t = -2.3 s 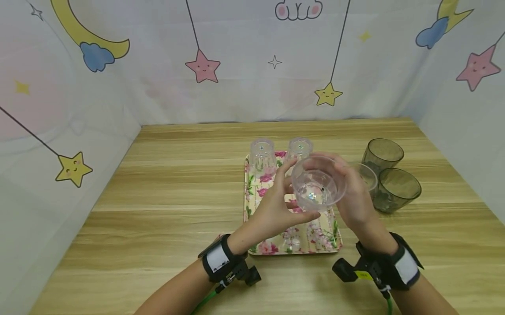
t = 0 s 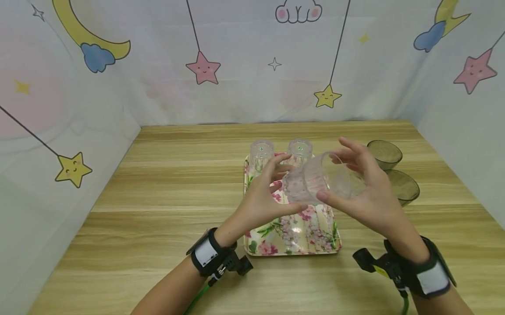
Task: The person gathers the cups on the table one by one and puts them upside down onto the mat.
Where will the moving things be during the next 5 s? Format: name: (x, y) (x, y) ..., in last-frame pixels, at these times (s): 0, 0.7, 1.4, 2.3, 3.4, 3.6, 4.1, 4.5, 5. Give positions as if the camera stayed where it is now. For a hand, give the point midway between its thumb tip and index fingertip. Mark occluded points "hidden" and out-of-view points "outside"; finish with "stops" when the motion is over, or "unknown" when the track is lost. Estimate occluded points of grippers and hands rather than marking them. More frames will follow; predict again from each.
clear faceted plastic cup: (316, 180) (311, 180) (308, 180) (306, 182) (301, 185) (300, 186) (297, 188) (294, 189) (292, 191)
left hand: (294, 180) (290, 177) (286, 175) (281, 172) stops
right hand: (324, 169) (326, 170) (325, 172) (320, 177) (312, 185) (310, 186) (307, 188) (304, 192) (301, 193)

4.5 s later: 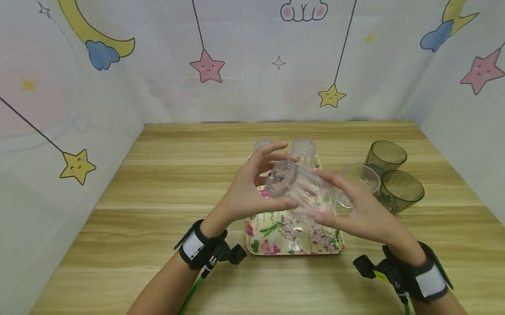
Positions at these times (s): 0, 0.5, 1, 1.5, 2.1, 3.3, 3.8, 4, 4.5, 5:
right hand: (308, 191) (305, 192) (304, 191) (299, 193) (298, 193) (305, 189) (305, 188) (304, 188) (303, 187) (308, 182)

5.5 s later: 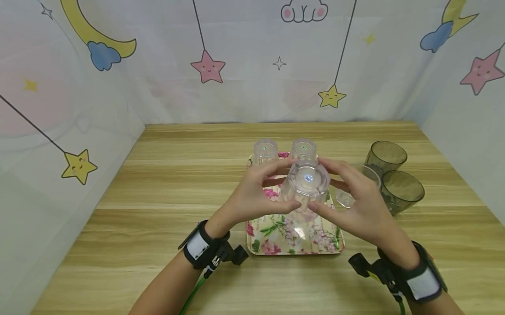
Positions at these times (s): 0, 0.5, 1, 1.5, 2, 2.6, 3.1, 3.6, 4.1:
clear faceted plastic cup: (305, 186) (306, 187) (301, 185) (287, 186) (278, 188) (271, 188) stops
left hand: (294, 182) (294, 182) (290, 180) (276, 182) (268, 183) (261, 181) stops
right hand: (309, 183) (309, 183) (304, 181) (287, 181) (279, 181) (270, 180) stops

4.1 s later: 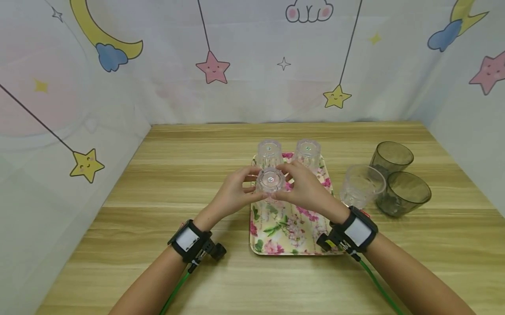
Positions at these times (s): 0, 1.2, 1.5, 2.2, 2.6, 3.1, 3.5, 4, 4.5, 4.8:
left hand: (261, 181) (263, 176) (275, 175) (329, 169) (352, 165) (375, 156) (370, 145) (370, 152) (373, 158) (375, 157)
right hand: (270, 181) (282, 178) (298, 177) (341, 175) (367, 171) (400, 162) (414, 156) (403, 158) (396, 159) (395, 159)

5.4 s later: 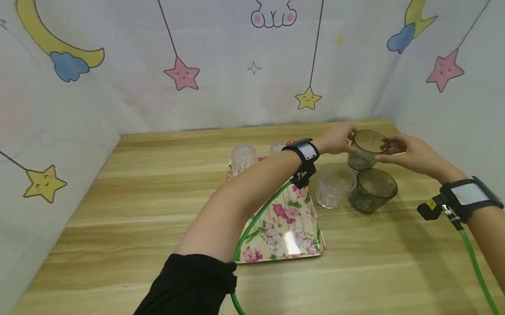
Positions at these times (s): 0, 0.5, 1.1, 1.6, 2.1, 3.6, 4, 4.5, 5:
smoky green plastic cup: (368, 150) (373, 144) (378, 140) (372, 139) (360, 144) (302, 166) (292, 170) (290, 168) (289, 166)
left hand: (353, 144) (358, 137) (361, 134) (354, 133) (341, 136) (281, 158) (272, 162) (272, 170) (278, 179)
right hand: (371, 149) (379, 144) (385, 139) (380, 138) (367, 143) (306, 161) (298, 165) (295, 162) (295, 161)

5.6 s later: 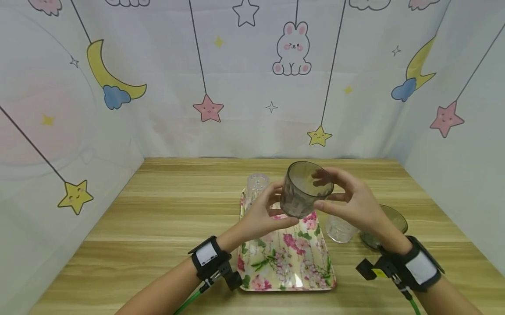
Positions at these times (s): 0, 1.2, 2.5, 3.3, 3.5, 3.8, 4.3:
smoky green plastic cup: (305, 188) (301, 186) (298, 187) (296, 191) (296, 193) (296, 195) (295, 198)
left hand: (290, 201) (278, 195) (271, 189) (268, 190) (268, 193) (269, 195) (267, 197)
right hand: (310, 186) (312, 189) (309, 195) (307, 202) (307, 203) (309, 197) (305, 195)

